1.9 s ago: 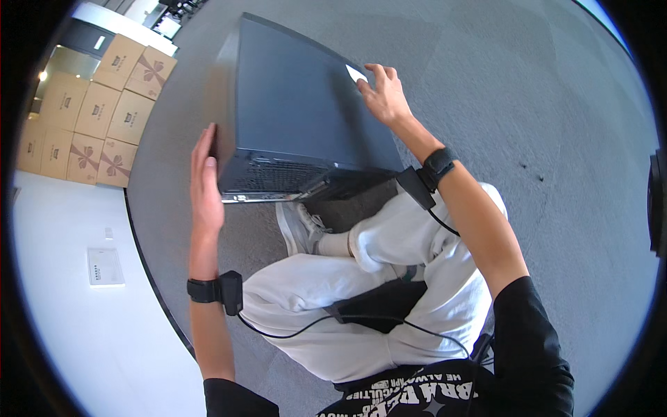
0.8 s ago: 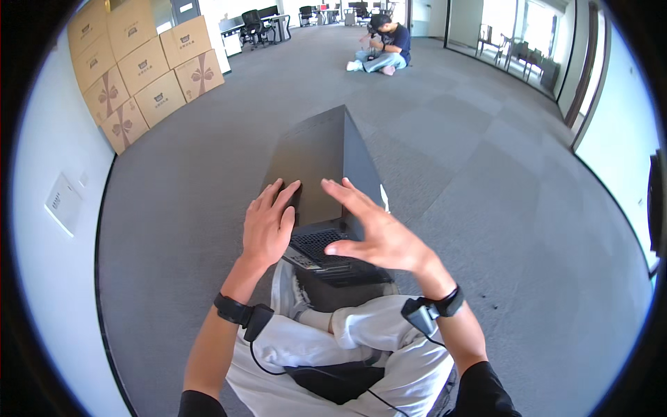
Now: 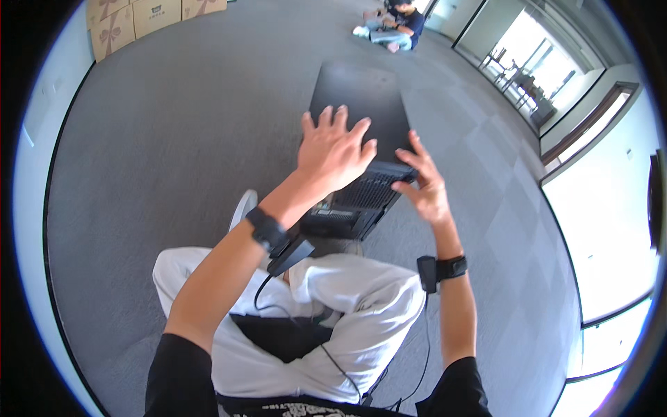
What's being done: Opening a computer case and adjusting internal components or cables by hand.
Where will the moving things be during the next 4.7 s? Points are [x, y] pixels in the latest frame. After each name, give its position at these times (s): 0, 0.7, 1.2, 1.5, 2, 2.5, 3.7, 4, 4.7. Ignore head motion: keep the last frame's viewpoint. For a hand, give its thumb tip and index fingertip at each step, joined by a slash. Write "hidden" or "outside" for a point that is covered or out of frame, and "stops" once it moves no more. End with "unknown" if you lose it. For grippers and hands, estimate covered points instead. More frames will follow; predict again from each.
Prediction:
black computer case: [352, 151] [385, 177] [381, 180] [375, 175] [384, 194] [365, 162] [334, 165] [347, 161] [330, 173]
small black screw: hidden hidden hidden [440, 287] [443, 288] [427, 275] hidden hidden hidden
left hand: [368, 140]/[362, 114] [411, 161]/[399, 140] [409, 155]/[402, 131] [406, 151]/[397, 128] [418, 157]/[401, 150] [419, 156]/[402, 138] [369, 266]/[382, 241] [291, 288]/[300, 273] [312, 303]/[321, 295]
right hand: [393, 186]/[398, 150] [421, 187]/[437, 157] [436, 293]/[444, 285] [427, 290]/[434, 284] [440, 290]/[446, 288] [431, 279]/[430, 271] [447, 158]/[447, 144] [368, 140]/[381, 108] [374, 164]/[358, 124]

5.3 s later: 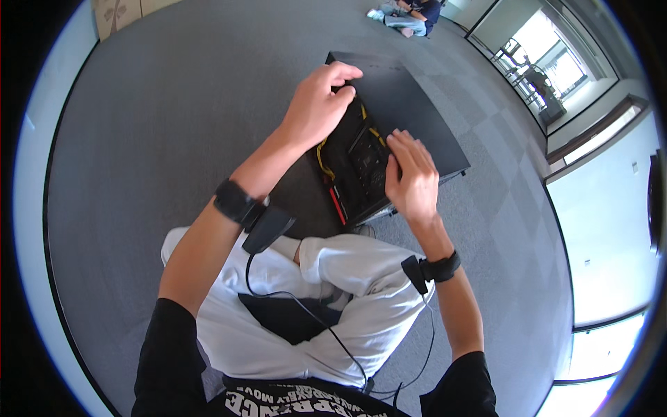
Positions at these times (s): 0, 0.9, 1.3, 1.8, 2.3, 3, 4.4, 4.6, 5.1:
black computer case: [386, 136] [380, 133] [380, 138] [389, 146] [407, 151] [394, 145] [381, 146] stops
yellow cable bundle: [321, 148] [321, 148] [321, 148] [321, 148] [321, 148] [376, 108] stops
left hand: [351, 86]/[357, 71] [346, 54]/[338, 60] [341, 68]/[307, 67] [334, 115]/[306, 101] [388, 128]/[409, 112] [389, 98]/[403, 87] [382, 88]/[393, 79] unknown
right hand: [397, 154]/[393, 138] [410, 180]/[411, 156] [440, 166]/[436, 146] [463, 164]/[464, 142] [457, 180]/[472, 166] [419, 128]/[418, 121] [413, 137]/[432, 117] [413, 140]/[430, 119] [404, 137]/[431, 119]

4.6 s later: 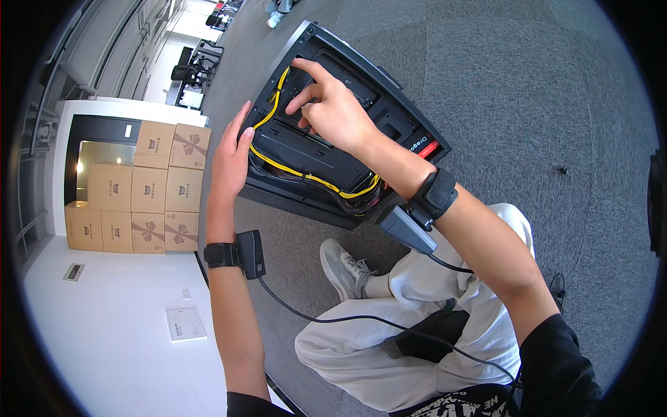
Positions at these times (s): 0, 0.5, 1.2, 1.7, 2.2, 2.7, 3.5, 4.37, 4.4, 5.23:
right hand: [311, 108]/[297, 64] [300, 125]/[296, 65] [285, 135]/[290, 83] [294, 116]/[295, 80] [302, 120]/[299, 86] [297, 111]/[287, 94] [274, 134]/[266, 127] [279, 121]/[268, 125] [279, 121]/[268, 126] [273, 120]/[285, 103]

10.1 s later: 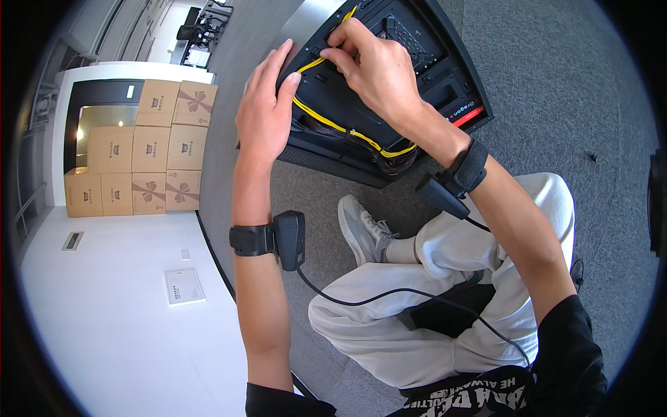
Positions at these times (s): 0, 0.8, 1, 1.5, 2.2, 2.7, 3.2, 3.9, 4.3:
yellow cable bundle: [297, 100] [299, 104] [293, 86] [291, 88] stops
left hand: [295, 71]/[288, 41] [297, 75]/[288, 43] [300, 82]/[288, 43] [295, 90]/[288, 44] [291, 94]/[289, 45] [299, 98]/[290, 42] stops

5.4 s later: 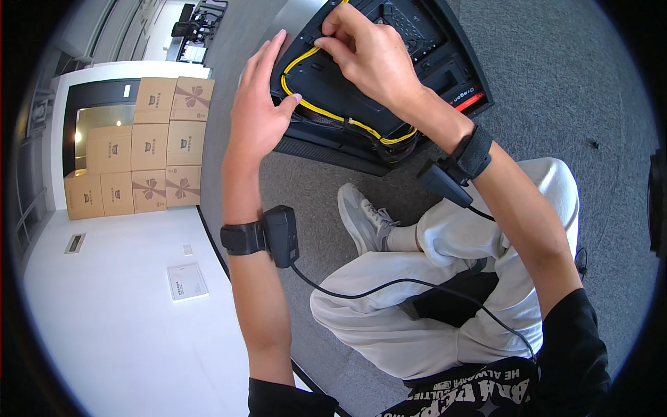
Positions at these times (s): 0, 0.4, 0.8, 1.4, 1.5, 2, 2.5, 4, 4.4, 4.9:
black computer case: [370, 75] [372, 75] [372, 76] [371, 76] [372, 76] [372, 76] [373, 74] [352, 83] [338, 94] [371, 109]
yellow cable bundle: [283, 81] [286, 80] [285, 81] [284, 81] [286, 81] [285, 80] [284, 78] [307, 92] [324, 103] [324, 103]
left hand: [297, 91]/[287, 32] [296, 90]/[285, 32] [298, 92]/[285, 33] [297, 92]/[283, 33] [297, 91]/[283, 33] [284, 96]/[284, 33] [275, 100]/[283, 33] [303, 112]/[252, 99] [310, 124]/[257, 110] [295, 136]/[268, 107]
right hand: [323, 40]/[333, 31] [322, 41]/[333, 31] [322, 40]/[333, 31] [326, 40]/[335, 29] [328, 40]/[336, 27] [327, 37]/[338, 26] [327, 37]/[336, 28] [339, 39]/[352, 38] outside [519, 56]/[462, 10]

